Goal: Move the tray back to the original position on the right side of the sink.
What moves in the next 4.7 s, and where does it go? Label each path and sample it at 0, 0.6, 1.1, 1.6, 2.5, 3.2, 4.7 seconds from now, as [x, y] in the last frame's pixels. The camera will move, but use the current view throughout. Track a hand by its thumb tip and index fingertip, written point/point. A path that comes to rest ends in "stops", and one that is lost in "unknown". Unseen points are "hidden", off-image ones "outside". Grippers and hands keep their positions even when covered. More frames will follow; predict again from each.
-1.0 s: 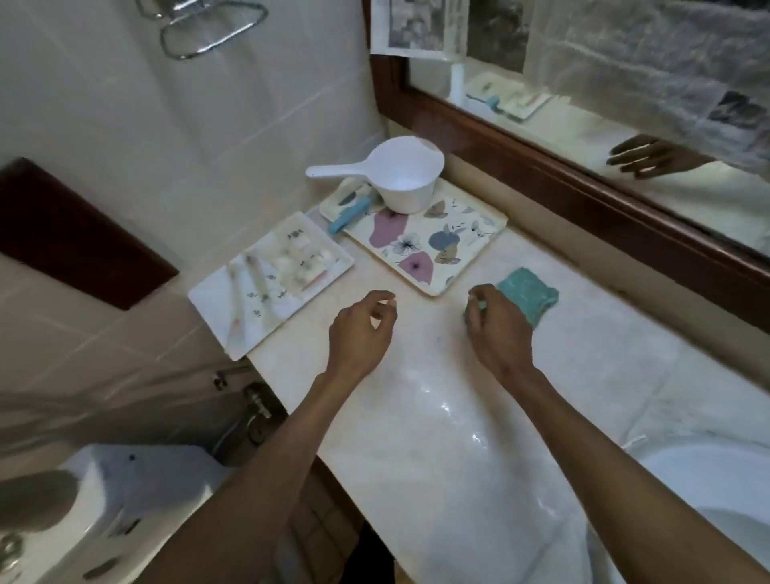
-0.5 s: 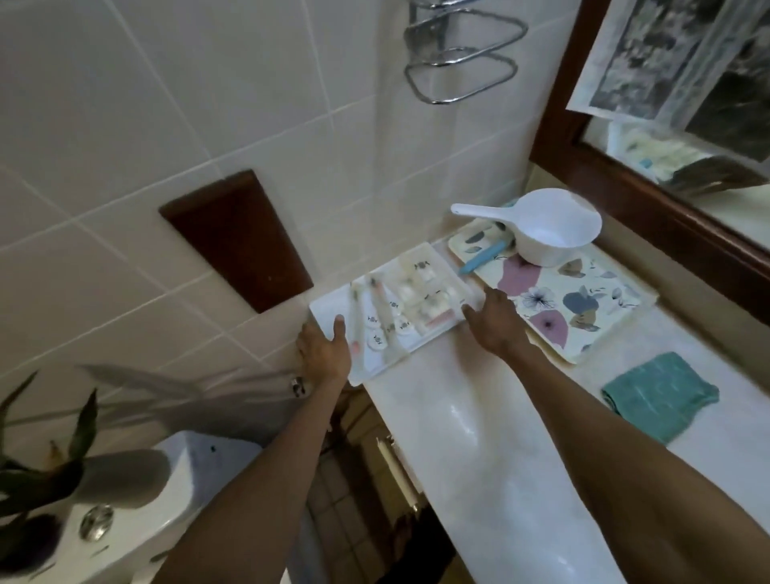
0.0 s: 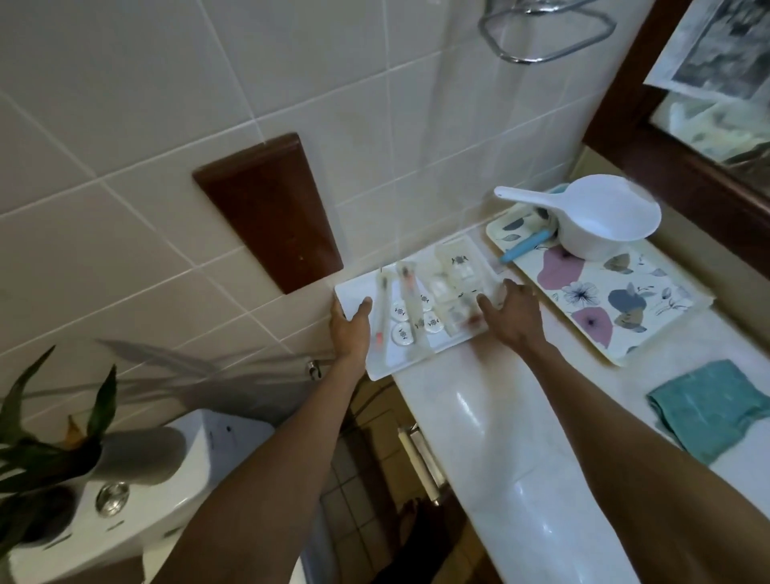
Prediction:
white toiletries tray: [420, 305] [471, 399] outside hidden hidden hidden hidden
left hand: [369, 301]/[345, 296] [413, 371]/[390, 346] outside/[669, 517] outside unknown
right hand: [480, 298]/[506, 287] [533, 389]/[568, 369] outside unknown

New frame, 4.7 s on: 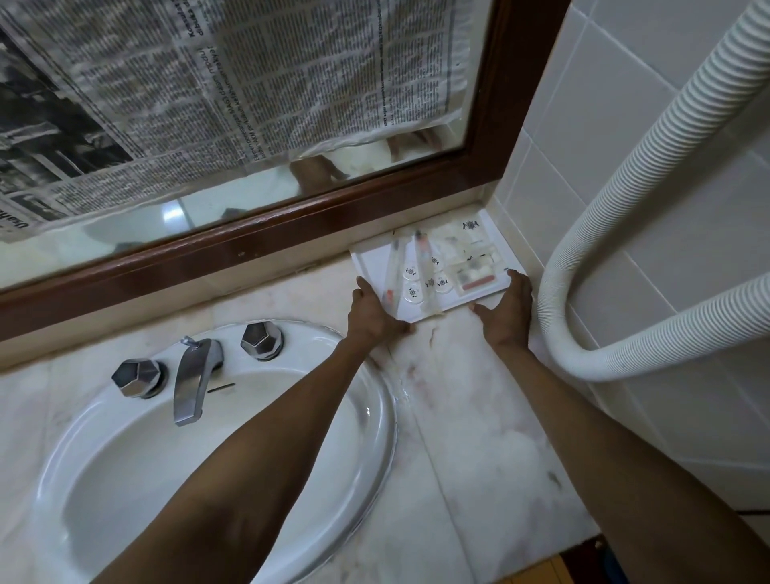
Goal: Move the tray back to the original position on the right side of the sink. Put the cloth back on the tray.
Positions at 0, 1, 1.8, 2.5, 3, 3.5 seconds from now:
white toiletries tray: [436, 265] [236, 379] hidden hidden hidden hidden
left hand: [415, 326]/[355, 278] outside outside outside outside outside
right hand: [473, 307]/[507, 275] [19, 417]/[21, 404] outside outside outside outside

